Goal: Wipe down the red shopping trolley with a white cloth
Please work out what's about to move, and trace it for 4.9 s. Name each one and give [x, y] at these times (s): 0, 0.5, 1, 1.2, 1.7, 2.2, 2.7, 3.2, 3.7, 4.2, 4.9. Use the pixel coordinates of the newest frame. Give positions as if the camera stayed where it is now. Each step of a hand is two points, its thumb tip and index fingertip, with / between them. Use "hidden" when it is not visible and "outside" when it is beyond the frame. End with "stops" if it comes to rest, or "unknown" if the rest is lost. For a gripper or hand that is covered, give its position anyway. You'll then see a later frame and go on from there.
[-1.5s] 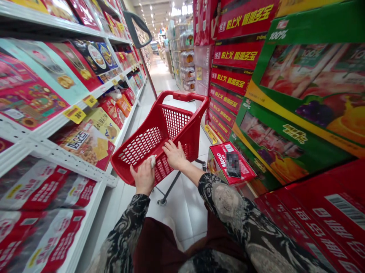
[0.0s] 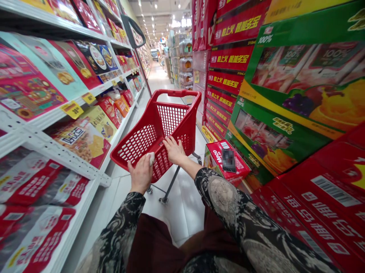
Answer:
white cloth: [151, 159] [145, 166] [140, 164] [149, 154] [160, 152] [134, 160] [148, 177] [155, 167] [153, 173] [154, 173] [151, 151]
left hand: [150, 165]/[151, 155] [144, 173]/[144, 163] [141, 166]/[138, 159] [150, 157]/[145, 150] [145, 160]/[141, 152] [137, 178]/[141, 165] [134, 180]/[137, 164] [146, 174]/[145, 165] [155, 170]/[152, 166] [154, 166]/[151, 162] [135, 167]/[133, 160]
right hand: [170, 152]/[163, 141] [171, 153]/[163, 141] [172, 161]/[167, 150] [155, 166]/[154, 152] [161, 162]/[160, 149] [136, 171]/[133, 162] [154, 185]/[149, 181] [157, 175]/[154, 166] [158, 176]/[156, 173] [161, 180]/[159, 164] [153, 165]/[145, 159]

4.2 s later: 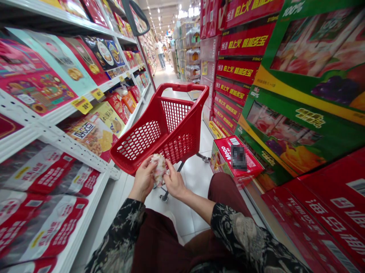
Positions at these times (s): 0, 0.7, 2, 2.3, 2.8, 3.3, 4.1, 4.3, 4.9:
red shopping trolley: [164, 132] [164, 133] [164, 133] [165, 131] [160, 133] [158, 136] [158, 132] [158, 136] [161, 130]
white cloth: [159, 168] [156, 146] [162, 148] [163, 151] [166, 141] [170, 134] [171, 135] [171, 149] [182, 139]
left hand: [159, 162]/[156, 157] [140, 162]/[138, 155] [146, 171]/[145, 156] [152, 170]/[151, 154] [155, 166]/[154, 150] [153, 164]/[154, 148] [157, 158]/[160, 143] [157, 158]/[159, 144] [159, 155]/[161, 142]
right hand: [166, 176]/[164, 160] [158, 161]/[150, 154] [167, 162]/[160, 155] [167, 164]/[161, 157] [172, 154]/[164, 146] [176, 146]/[167, 137] [176, 145]/[169, 137] [174, 157]/[168, 152] [187, 149]/[181, 138]

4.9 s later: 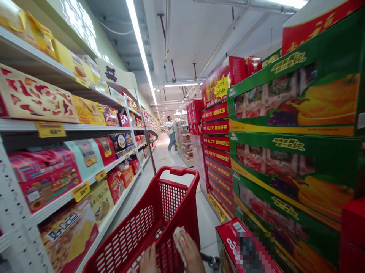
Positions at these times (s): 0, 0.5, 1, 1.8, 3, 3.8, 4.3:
white cloth: [179, 237] [170, 226] [180, 211] [186, 200] [186, 211] [176, 210] [180, 206]
left hand: [150, 271]/[154, 244] [155, 266]/[159, 239] [165, 252]/[166, 228] [167, 245]/[165, 225] [157, 256]/[158, 232] outside/[139, 265] outside/[162, 255]
right hand: [185, 254]/[178, 237] [175, 244]/[167, 232] [184, 229]/[180, 216] [189, 214]/[184, 202] [191, 227]/[186, 211] [180, 223]/[171, 214] [186, 219]/[176, 212]

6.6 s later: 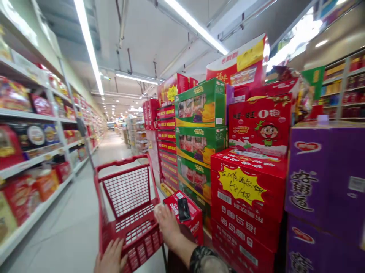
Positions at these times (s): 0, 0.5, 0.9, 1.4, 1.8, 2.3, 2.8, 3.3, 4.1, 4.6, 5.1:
red shopping trolley: [130, 215] [128, 220] [128, 219] [132, 216] [132, 212] [131, 213] [131, 211] [133, 207] [129, 209] stops
white cloth: [158, 209] [157, 215] [143, 227] [149, 222] [130, 235] [130, 236] [144, 225] [150, 229] [142, 236] [141, 234] [137, 236]
left hand: [122, 256]/[123, 242] outside/[121, 250] outside/[116, 259] outside/[110, 255] outside/[110, 255] outside/[111, 250] [117, 272]/[118, 245] [152, 235]/[151, 222] [135, 250]/[144, 231] [135, 251]/[143, 232] [132, 252]/[139, 234]
right hand: [159, 225]/[153, 213] [161, 228]/[149, 217] [146, 245]/[138, 228] [152, 238]/[143, 226] [134, 257]/[124, 249] [136, 253]/[123, 244] [146, 251]/[141, 226] [158, 241]/[149, 222] [157, 239]/[146, 225] [161, 237]/[149, 221] [159, 235]/[149, 220]

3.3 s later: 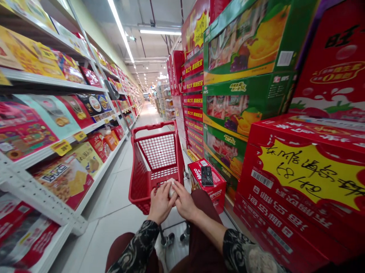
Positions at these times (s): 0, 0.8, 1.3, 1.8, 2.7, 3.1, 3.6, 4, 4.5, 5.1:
red shopping trolley: [157, 167] [154, 168] [156, 167] [154, 168] [154, 168] [154, 169] [151, 170] [153, 170] [154, 163] [147, 166]
white cloth: [172, 188] [166, 191] [164, 189] [161, 190] [146, 194] [166, 189] [161, 188] [163, 187] [163, 186] [151, 207]
left hand: [174, 193]/[173, 182] [160, 200]/[167, 187] [160, 201]/[166, 188] [158, 201]/[163, 189] [142, 204]/[149, 191] [163, 200]/[170, 189] [159, 197]/[162, 182] [139, 215]/[144, 193] [140, 197]/[148, 182] [135, 202]/[144, 186]
right hand: [179, 200]/[171, 183] [178, 197]/[169, 184] [182, 196]/[172, 181] [181, 194]/[172, 180] [184, 194]/[176, 179] [183, 195]/[176, 179] [162, 198]/[163, 180] [171, 196]/[160, 190] [170, 194]/[160, 191] [153, 214]/[145, 213]

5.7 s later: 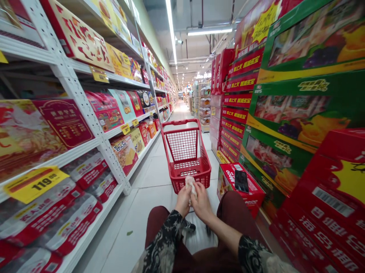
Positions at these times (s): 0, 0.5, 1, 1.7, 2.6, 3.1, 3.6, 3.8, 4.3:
white cloth: [190, 184] [207, 169] [204, 181] [201, 175] [190, 177] [191, 179] [202, 187] [206, 170] [200, 185]
left hand: [194, 183]/[194, 184] [190, 191]/[192, 181] [183, 196]/[184, 184] [184, 204]/[184, 187] [181, 201]/[181, 184] [181, 202]/[183, 183] [188, 204]/[191, 185] [187, 201]/[191, 183] [186, 200]/[191, 182]
right hand: [194, 194]/[193, 181] [206, 186]/[202, 176] [209, 191]/[201, 182] [206, 191]/[198, 182] [194, 190]/[187, 182] [198, 192]/[190, 185] [210, 197]/[200, 189] [213, 185]/[206, 175] [208, 193]/[198, 186]

